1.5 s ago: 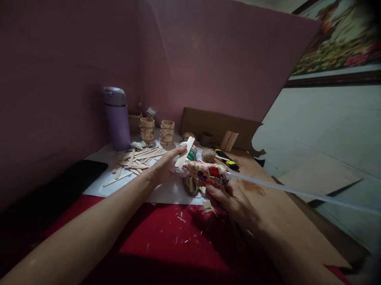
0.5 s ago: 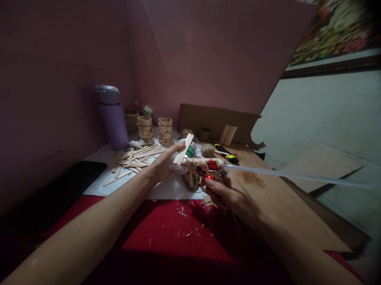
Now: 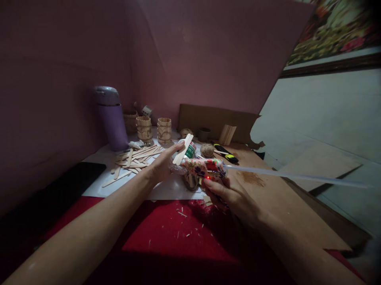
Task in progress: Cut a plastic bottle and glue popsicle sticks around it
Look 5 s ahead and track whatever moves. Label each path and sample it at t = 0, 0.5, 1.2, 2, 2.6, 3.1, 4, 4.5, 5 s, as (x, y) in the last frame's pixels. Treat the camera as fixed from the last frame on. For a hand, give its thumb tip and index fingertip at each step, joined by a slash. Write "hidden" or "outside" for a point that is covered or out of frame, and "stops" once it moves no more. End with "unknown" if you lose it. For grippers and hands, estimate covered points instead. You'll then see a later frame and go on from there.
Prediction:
floral hot glue gun: (206, 168) (207, 167) (207, 167) (208, 167) (210, 165) stops
right hand: (202, 178)/(215, 196) (203, 178)/(214, 195) (203, 178)/(215, 196) (203, 178)/(216, 195) (206, 176)/(214, 193) (206, 175)/(218, 195) (208, 172)/(211, 190) stops

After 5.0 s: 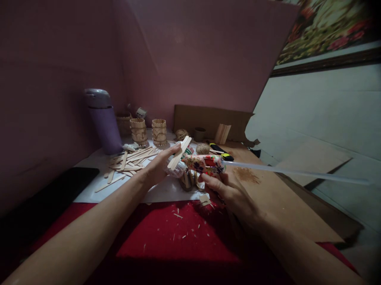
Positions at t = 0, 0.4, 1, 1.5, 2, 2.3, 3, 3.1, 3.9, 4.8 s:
floral hot glue gun: (204, 164) (205, 165) (206, 165) (205, 165) (206, 164) (205, 164) (207, 161) (209, 161) (211, 159) (213, 157)
left hand: (184, 144)/(191, 146) (184, 143)/(191, 144) (185, 143)/(190, 145) (184, 144)/(190, 145) (182, 146)/(190, 152) (182, 146)/(190, 153) stops
right hand: (202, 174)/(206, 190) (201, 175)/(214, 192) (201, 176)/(213, 190) (201, 174)/(212, 191) (202, 174)/(212, 193) (202, 175)/(209, 192) (203, 170)/(204, 184) (203, 169)/(203, 183) (206, 167)/(205, 182) (207, 164)/(208, 179)

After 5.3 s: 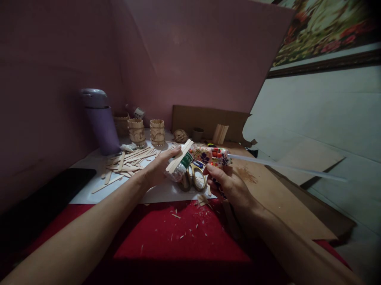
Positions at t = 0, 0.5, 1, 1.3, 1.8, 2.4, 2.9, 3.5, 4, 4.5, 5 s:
cut plastic bottle with green label and glued sticks: (180, 163) (180, 163) (180, 164) (179, 163) (181, 163) (164, 146) (166, 145) (164, 146) (180, 154) (185, 161) (186, 164)
floral hot glue gun: (212, 156) (213, 155) (215, 155) (213, 155) (223, 149) (241, 174) (244, 178) (249, 183) stops
wooden popsicle stick: hidden hidden hidden hidden hidden hidden hidden (186, 172) (195, 152) (193, 160) (191, 163)
left hand: (181, 147)/(190, 156) (181, 146)/(190, 156) (182, 146)/(190, 157) (180, 146)/(189, 155) (180, 149)/(189, 161) (160, 133)/(169, 137) (162, 133)/(169, 136) (160, 131)/(169, 138) (178, 141)/(185, 144) (187, 147)/(192, 152) (192, 151)/(196, 156)
right hand: (206, 164)/(208, 179) (207, 162)/(207, 176) (208, 162)/(207, 175) (207, 163)/(204, 175) (216, 159)/(207, 168) (242, 180)/(239, 174) (212, 172)/(209, 179) (179, 156)/(185, 160) (197, 133)/(202, 129) (197, 139)/(201, 138) (195, 142)/(198, 140)

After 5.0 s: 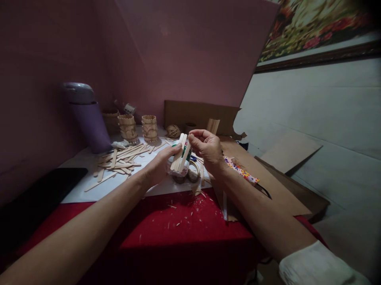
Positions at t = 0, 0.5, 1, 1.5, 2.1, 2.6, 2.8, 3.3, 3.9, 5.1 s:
cut plastic bottle with green label and glued sticks: (180, 158) (180, 158) (181, 158) (181, 158) (182, 158) (174, 150) (169, 147) (166, 144) (167, 143) (164, 140)
wooden popsicle stick: (185, 156) (185, 156) (185, 156) (185, 156) (185, 157) (176, 147) (172, 144) (169, 142) (170, 141) (167, 137)
left hand: (184, 144)/(188, 149) (185, 144)/(188, 148) (186, 146)/(188, 147) (187, 147)/(188, 148) (191, 153)/(188, 148) (179, 145)/(179, 143) (175, 141)/(174, 139) (172, 137)/(172, 136) (174, 137)/(174, 136) (171, 134)/(167, 131)
right hand: (187, 135)/(190, 134) (187, 134)/(190, 134) (186, 136)/(190, 135) (185, 135)/(189, 135) (185, 136)/(188, 137) (187, 137)/(186, 135) (182, 145)/(176, 144) (171, 154)/(170, 141) (172, 156)/(170, 144) (172, 155)/(173, 139)

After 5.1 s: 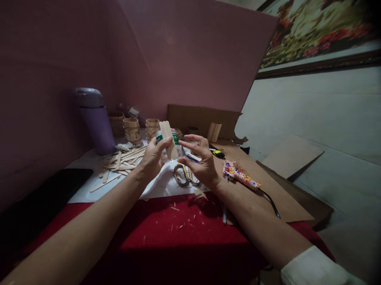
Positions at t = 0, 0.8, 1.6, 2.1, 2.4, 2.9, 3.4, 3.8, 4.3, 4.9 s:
cut plastic bottle with green label and glued sticks: (168, 143) (163, 153) (165, 153) stops
wooden popsicle stick: (171, 140) (171, 153) (170, 153) (170, 155) stops
left hand: (176, 138)/(171, 135) (174, 155)/(162, 140) (173, 156)/(164, 138) (174, 157)/(168, 139) (175, 157)/(169, 142) (176, 157)/(169, 142) (175, 157)/(170, 142) (175, 157)/(169, 143) (175, 157)/(169, 143) (175, 156)/(165, 137)
right hand: (176, 158)/(177, 142) (185, 147)/(184, 146) (182, 146)/(175, 136) (176, 149)/(165, 140) (176, 148)/(165, 141) (176, 150)/(165, 142) (178, 149)/(164, 142) (180, 151)/(166, 143) (180, 151)/(167, 142) (190, 146)/(187, 135)

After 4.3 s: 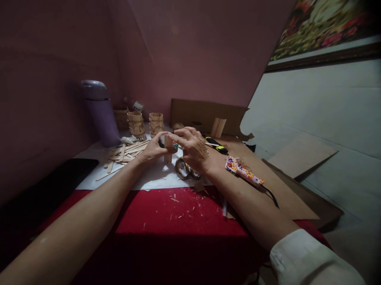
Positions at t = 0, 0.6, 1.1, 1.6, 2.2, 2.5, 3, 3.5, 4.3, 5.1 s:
wooden popsicle stick: (171, 149) (172, 150) (171, 150) (171, 150) (171, 149) (171, 149) (170, 142) (172, 140) (172, 142) (172, 143)
left hand: (177, 150)/(172, 136) (177, 149)/(167, 131) (177, 151)/(170, 133) (177, 151)/(171, 136) (177, 151)/(171, 135) (176, 150)/(170, 135) (176, 142)/(167, 133) (179, 136)/(176, 138) stops
right hand: (182, 145)/(168, 135) (192, 140)/(189, 129) (179, 143)/(169, 133) (182, 144)/(169, 135) (181, 145)/(169, 134) (180, 145)/(169, 134) (182, 142)/(178, 129) (172, 148)/(172, 135) (173, 150)/(168, 137) (171, 155)/(168, 137)

